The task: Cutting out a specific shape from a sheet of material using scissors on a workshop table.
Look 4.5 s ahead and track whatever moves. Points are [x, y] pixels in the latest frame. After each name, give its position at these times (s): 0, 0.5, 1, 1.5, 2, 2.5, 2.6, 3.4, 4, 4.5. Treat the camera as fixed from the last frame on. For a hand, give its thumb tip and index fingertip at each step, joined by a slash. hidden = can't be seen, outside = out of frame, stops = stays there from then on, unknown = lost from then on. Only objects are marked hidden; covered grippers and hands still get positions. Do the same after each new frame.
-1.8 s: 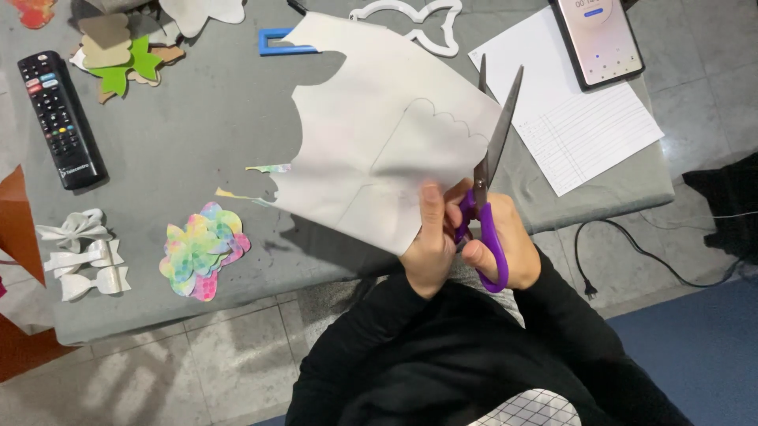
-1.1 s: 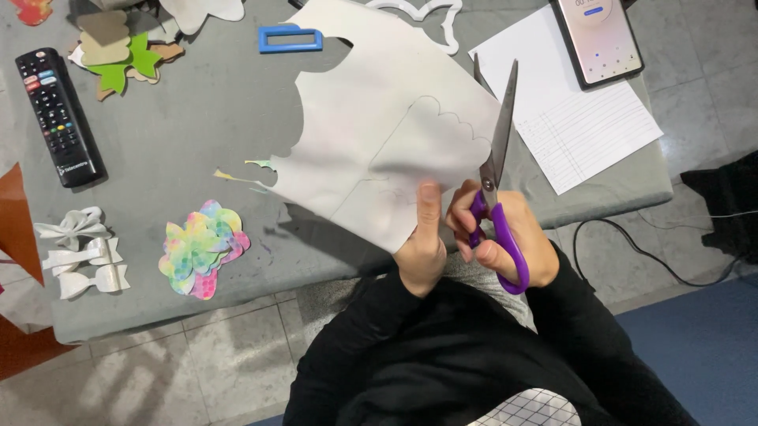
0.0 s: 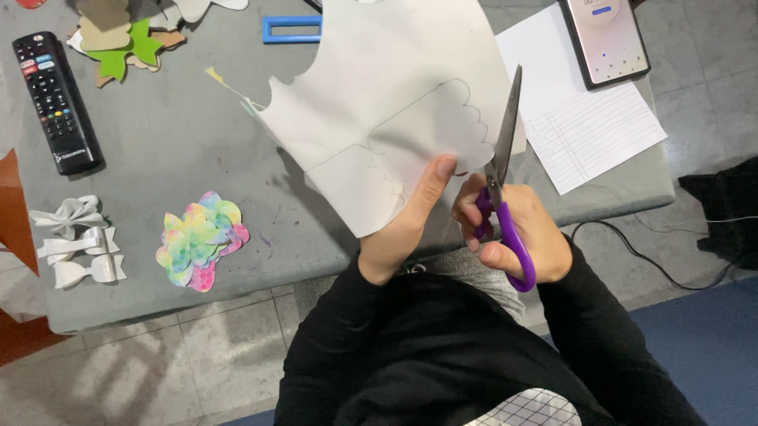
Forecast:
purple-handled scissors: [494, 185] [500, 189] [509, 191] [520, 194] [524, 194] [498, 186] [494, 185] [484, 195] [493, 198] [470, 186]
white sheet with traced outlines and colorful underside: [388, 109] [401, 104] [412, 100] [416, 96] [422, 94] [396, 105] [392, 111] [391, 114] [406, 106] [382, 123]
left hand: [460, 159]/[432, 133] [455, 164]/[438, 141] [391, 172]/[433, 153] [423, 181]/[439, 159] [433, 170]/[450, 165] [430, 160]/[390, 137] [431, 156]/[399, 144] [426, 172]/[386, 167] [416, 170]/[407, 159] [418, 183]/[437, 224]
right hand: [479, 261]/[475, 231] [498, 272]/[485, 231] [513, 264]/[514, 234] [520, 264]/[547, 227] [528, 264]/[559, 221] [503, 260]/[510, 227] [499, 260]/[502, 229] [501, 274]/[490, 234] [511, 264]/[509, 230] [462, 245]/[421, 228]

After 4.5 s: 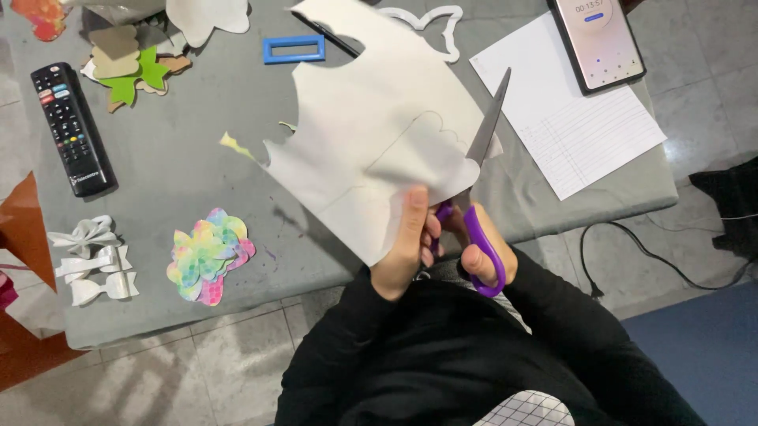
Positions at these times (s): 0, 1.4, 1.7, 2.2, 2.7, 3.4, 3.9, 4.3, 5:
purple-handled scissors: [468, 192] [480, 201] [483, 194] [490, 194] [498, 197] [508, 199] [516, 206] [520, 212] [513, 198]
white sheet with traced outlines and colorful underside: [381, 133] [389, 138] [391, 133] [392, 126] [402, 125] [408, 119] stops
left hand: [418, 189]/[438, 229] [404, 217]/[452, 225] [426, 202]/[446, 211] [425, 199]/[400, 178] [447, 185]/[418, 166] [414, 188]/[405, 164] [404, 192]/[392, 147] [403, 199]/[395, 162] [412, 181]/[388, 139]
right hand: [460, 250]/[422, 234] [455, 265]/[453, 245] [463, 257]/[449, 232] [473, 263]/[473, 240] [486, 263]/[479, 233] [512, 270]/[517, 242] [527, 278]/[549, 239] [536, 283]/[568, 238] [520, 267]/[528, 241]

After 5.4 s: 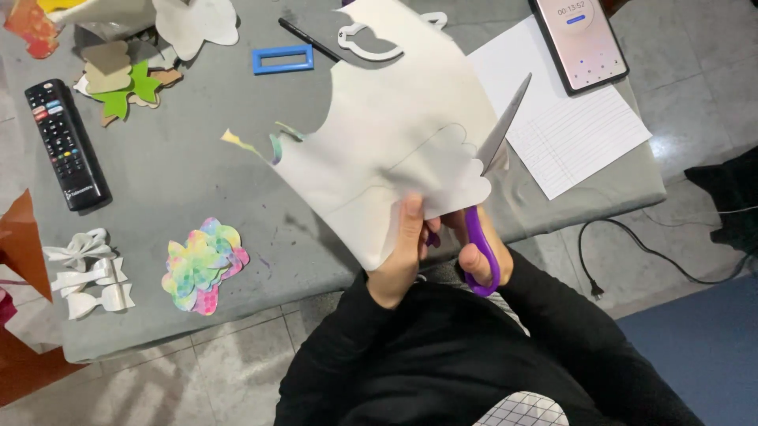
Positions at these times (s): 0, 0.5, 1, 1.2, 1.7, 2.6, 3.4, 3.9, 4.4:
purple-handled scissors: [473, 211] [470, 218] [476, 213] [479, 213] [482, 209] [496, 204] [509, 205] [515, 205] [486, 185]
white sheet with traced outlines and colorful underside: [393, 137] [396, 155] [394, 150] [391, 149] [391, 147] [389, 146] [397, 144] [404, 144] [398, 146]
left hand: [416, 201]/[430, 215] [424, 230]/[418, 224] [413, 219]/[442, 232] [401, 219]/[449, 228] [416, 200]/[450, 224] [404, 207]/[379, 169] [402, 210]/[394, 189] [401, 215]/[399, 199] [433, 206]/[455, 223]
right hand: [465, 258]/[424, 211] [442, 241]/[461, 250] [455, 256]/[431, 229] [457, 257]/[449, 245] [461, 267]/[455, 240] [498, 269]/[510, 241] [522, 271]/[531, 236] [533, 275]/[554, 231] [477, 272]/[448, 236]

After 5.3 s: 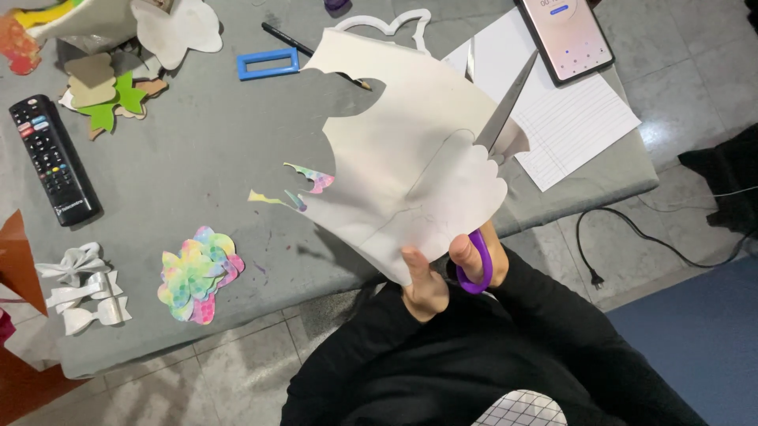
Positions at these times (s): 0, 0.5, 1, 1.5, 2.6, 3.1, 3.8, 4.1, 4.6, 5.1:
purple-handled scissors: [486, 144] [483, 144] [486, 162] [487, 187] [463, 199] [456, 200] [456, 208] [444, 205] [436, 210] [445, 219]
white sheet with traced outlines and colorful underside: [409, 154] [409, 149] [400, 148] [395, 151] [379, 143] [375, 140] [377, 132] [372, 134] [367, 135] [369, 143]
left hand: [423, 251]/[367, 245] [408, 256]/[379, 234] [431, 208]/[426, 222] [420, 209]/[396, 179] [414, 201]/[388, 172] [401, 208]/[386, 185] [379, 198]/[338, 155] [412, 192]/[362, 154] [392, 192]/[357, 147] [389, 203]/[355, 151]
right hand: [447, 232]/[438, 191] [458, 245]/[444, 250] [458, 252]/[439, 236] [468, 249]/[468, 236] [442, 255]/[434, 242] [446, 269]/[451, 248] [440, 276]/[459, 253] [421, 267]/[439, 246] [430, 276]/[445, 253] [442, 288]/[466, 262]

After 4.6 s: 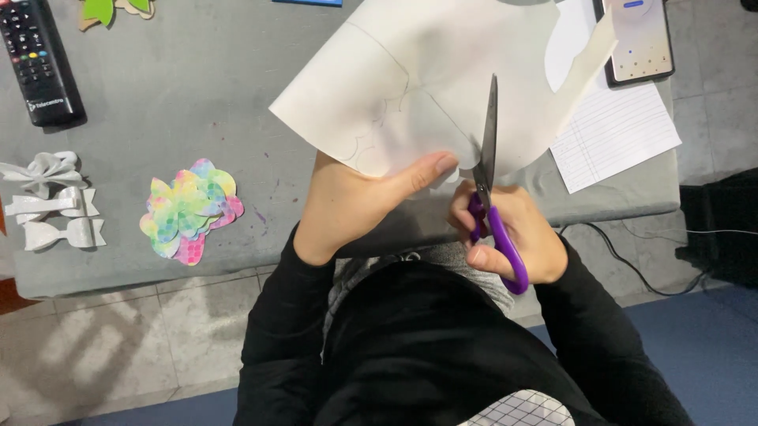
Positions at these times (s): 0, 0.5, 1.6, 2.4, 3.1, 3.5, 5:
purple-handled scissors: [483, 187] [489, 199] [483, 202] [483, 204] [483, 201] [484, 201] [482, 193]
white sheet with traced outlines and colorful underside: [432, 85] [437, 94] [443, 93] [442, 92] [448, 97] [449, 97] [455, 106]
left hand: [447, 157]/[412, 98] [444, 168]/[414, 101] [447, 166]/[420, 96] [436, 153]/[418, 110] [446, 162]/[423, 92] [444, 152]/[428, 118] [453, 171]/[434, 145]
right hand: [470, 256]/[475, 236] [476, 272]/[495, 248] [469, 275]/[484, 247] [462, 272]/[489, 250] [462, 267]/[486, 247] [461, 269]/[485, 247] [465, 256]/[481, 239]

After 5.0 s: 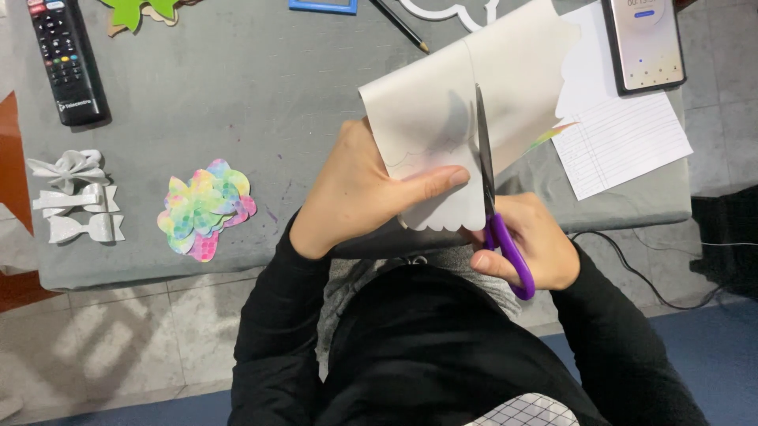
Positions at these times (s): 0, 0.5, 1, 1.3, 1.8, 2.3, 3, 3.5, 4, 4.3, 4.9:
purple-handled scissors: [489, 199] [509, 182] [484, 179] [480, 176] [479, 180] [453, 174] [450, 174] [460, 175] [470, 180] [473, 181] [487, 185]
white sheet with traced outlines and colorful underside: [464, 112] [507, 91] [497, 94] [482, 102] [475, 106] [456, 107] [451, 105] [451, 109] [448, 117] [456, 120] [466, 121]
left hand: [461, 175]/[443, 151] [474, 165]/[460, 82] [472, 143]/[454, 178] [471, 151]/[442, 190] [456, 148]/[412, 186] [425, 162]/[404, 144] [438, 140]/[422, 182] [438, 146]/[436, 185] [430, 155]/[422, 169] [433, 160]/[417, 183] [438, 159]/[407, 186]
right hand: [472, 260]/[488, 244] [468, 233]/[473, 231] [440, 235]/[445, 222] [458, 231]/[445, 219] [455, 241]/[455, 227] [419, 233]/[426, 215] [418, 228]/[423, 207] [435, 236]/[432, 216] [448, 248]/[463, 228] [458, 255]/[460, 225] [477, 262]/[482, 229]

